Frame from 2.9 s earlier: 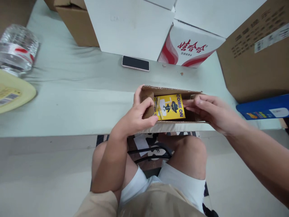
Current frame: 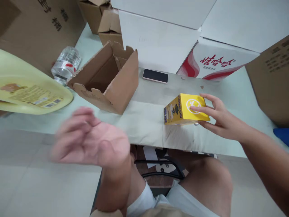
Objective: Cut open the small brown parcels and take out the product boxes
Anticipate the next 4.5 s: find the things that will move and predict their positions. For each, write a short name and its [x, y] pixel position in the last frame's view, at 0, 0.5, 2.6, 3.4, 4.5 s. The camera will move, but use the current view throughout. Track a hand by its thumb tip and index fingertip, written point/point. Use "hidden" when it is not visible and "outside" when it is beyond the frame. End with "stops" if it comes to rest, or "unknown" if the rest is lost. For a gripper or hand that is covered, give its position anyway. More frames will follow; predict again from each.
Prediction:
yellow box printed WATER: [185, 110] [186, 109] [211, 93] [237, 92] [241, 66]
right hand: [200, 120]/[189, 109] [195, 114]/[203, 103] [216, 109]/[209, 102] [247, 92]/[246, 99] [211, 65]/[207, 67]

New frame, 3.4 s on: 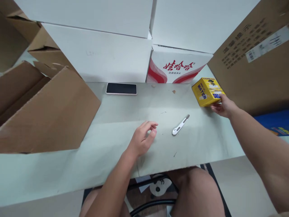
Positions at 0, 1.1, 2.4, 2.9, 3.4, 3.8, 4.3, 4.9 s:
small brown cardboard parcel: [45, 108] [45, 108] [211, 105] [229, 90] [214, 71] [207, 68] [208, 61] [208, 61]
yellow box printed WATER: [208, 92] [199, 72] [199, 72] [199, 72] hidden hidden hidden hidden
small brown taped parcel: [47, 51] [47, 51] [47, 51] [47, 51] [47, 51] [47, 51] [47, 51] [37, 61]
left hand: [155, 129]/[158, 127] [158, 139]/[156, 143] [153, 152]/[149, 155] [155, 145]/[151, 150] [154, 137]/[147, 143] [152, 137]/[147, 142] [148, 140]/[139, 145] [97, 144]/[87, 155]
right hand: [216, 92]/[216, 99] [172, 74]/[169, 76] [237, 133]/[229, 126] [251, 103]/[242, 101] [234, 75]/[228, 79] [220, 70]/[213, 73] [205, 82]/[196, 82] [47, 76]/[43, 63]

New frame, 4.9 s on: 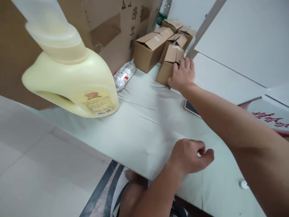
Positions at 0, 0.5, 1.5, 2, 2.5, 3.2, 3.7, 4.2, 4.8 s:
small brown taped parcel: [169, 65] [163, 66] [236, 166] [264, 182] outside outside outside [239, 174] [285, 198]
white utility knife: [244, 184] [244, 184] [248, 173] outside outside outside outside [262, 172] [262, 172]
left hand: [210, 154]/[198, 157] [201, 138]/[190, 146] [233, 148]/[220, 132] [245, 177]/[236, 149] [267, 195]/[260, 170] [276, 200]/[261, 172] [263, 187]/[240, 156] [270, 178]/[237, 171] outside/[265, 194]
right hand: [169, 77]/[171, 67] [163, 62]/[164, 68] [250, 172]/[247, 168] outside outside outside unknown

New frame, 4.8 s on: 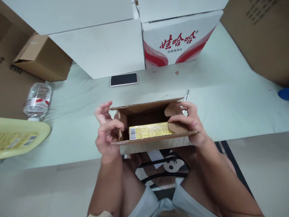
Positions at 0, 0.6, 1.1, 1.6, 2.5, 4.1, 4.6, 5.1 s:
small brown taped parcel: [153, 122] [159, 122] [166, 125] [125, 111] [82, 105] stops
yellow cartoon snack box: [151, 131] [149, 137] [160, 124] hidden [161, 133] [196, 83] [219, 63] [211, 47]
left hand: [104, 132]/[125, 132] [112, 144]/[123, 139] [110, 156]/[122, 141] [55, 146]/[70, 141] [156, 130]/[152, 127] [153, 109]/[155, 110] [150, 116]/[149, 123] [149, 117]/[147, 125]
right hand: [193, 124]/[169, 122] [149, 136]/[139, 133] [160, 136]/[158, 126] unknown

